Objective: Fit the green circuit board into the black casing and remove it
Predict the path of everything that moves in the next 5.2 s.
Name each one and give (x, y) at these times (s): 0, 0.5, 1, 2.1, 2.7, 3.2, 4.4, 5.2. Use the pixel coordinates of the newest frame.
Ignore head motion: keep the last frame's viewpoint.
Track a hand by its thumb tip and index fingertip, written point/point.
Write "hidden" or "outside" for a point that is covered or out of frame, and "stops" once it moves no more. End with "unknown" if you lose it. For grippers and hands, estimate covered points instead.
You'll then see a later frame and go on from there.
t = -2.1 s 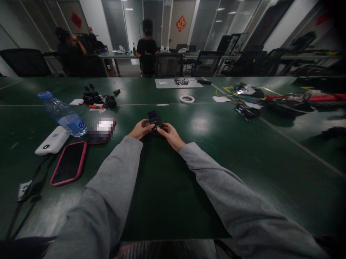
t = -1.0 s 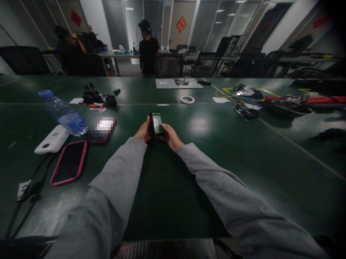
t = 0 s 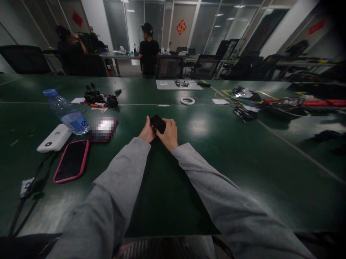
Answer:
green circuit board: (157, 125) (154, 125) hidden hidden (149, 125) (148, 128) hidden (151, 125)
left hand: (147, 116)/(159, 118) (144, 116)/(158, 121) (145, 115)/(160, 120) (140, 116)/(155, 118) stops
right hand: (159, 129)/(162, 121) (149, 135)/(154, 123) (152, 135)/(156, 123) (153, 131)/(157, 121) (165, 124)/(164, 117) (162, 125)/(161, 118) (156, 129)/(157, 120) (169, 121)/(166, 120)

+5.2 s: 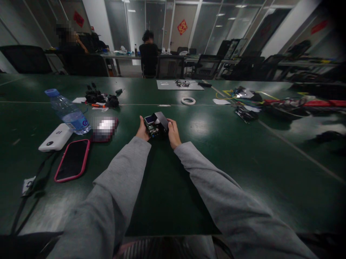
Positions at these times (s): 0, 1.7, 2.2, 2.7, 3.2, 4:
green circuit board: (152, 125) (149, 125) (149, 125) (149, 124) (148, 123) (170, 122)
black casing: (162, 122) (177, 119) (267, 135) stops
right hand: (170, 121)/(167, 120) (179, 121)/(185, 117) (261, 139)/(280, 137) (263, 132)/(300, 132) (148, 140)/(140, 133) (165, 126)/(173, 120)

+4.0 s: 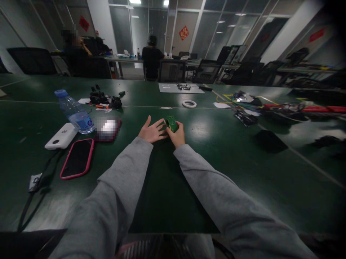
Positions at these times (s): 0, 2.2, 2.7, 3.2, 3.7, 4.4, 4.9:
green circuit board: (172, 124) (273, 134) (266, 131) hidden hidden hidden (162, 126)
black casing: (270, 141) (270, 141) (270, 141) (227, 134) (174, 126) (164, 124) (164, 127)
left hand: (150, 116)/(165, 118) (155, 118)/(163, 117) (155, 118)/(163, 117) (155, 118)/(162, 118) (161, 124)/(163, 123) (163, 126)/(162, 123) (162, 130)/(161, 124)
right hand: (167, 128)/(174, 122) (266, 137)/(276, 135) (267, 140)/(272, 138) unknown

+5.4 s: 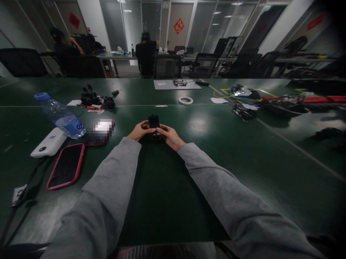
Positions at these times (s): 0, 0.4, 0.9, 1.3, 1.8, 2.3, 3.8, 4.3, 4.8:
black casing: (155, 127) (156, 126) (156, 127) (156, 127) (156, 126) (156, 126) (148, 123) (147, 126) (151, 126)
left hand: (154, 130)/(152, 122) (156, 125)/(152, 127) stops

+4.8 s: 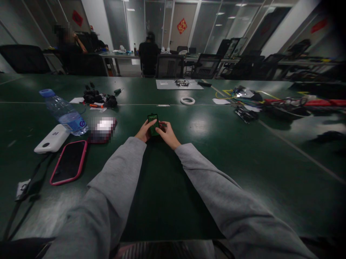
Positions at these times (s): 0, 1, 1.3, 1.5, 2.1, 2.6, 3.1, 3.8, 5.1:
left hand: (156, 120)/(157, 119) (154, 119)/(157, 116) (154, 119)/(156, 116) (154, 118)/(157, 117) (141, 116)/(156, 120) (144, 114)/(158, 120) (146, 114)/(160, 121) (141, 114)/(157, 120) (137, 117)/(153, 116)
right hand: (155, 128)/(160, 124) (156, 128)/(158, 124) (156, 128)/(159, 123) (159, 126)/(164, 119) (149, 135)/(153, 122) (149, 137)/(153, 122) (151, 137)/(155, 123) (149, 136)/(155, 121) (167, 122)/(165, 118)

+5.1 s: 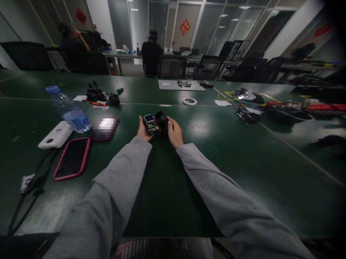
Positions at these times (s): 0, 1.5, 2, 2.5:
black casing: (162, 122) hidden (278, 147) (278, 147)

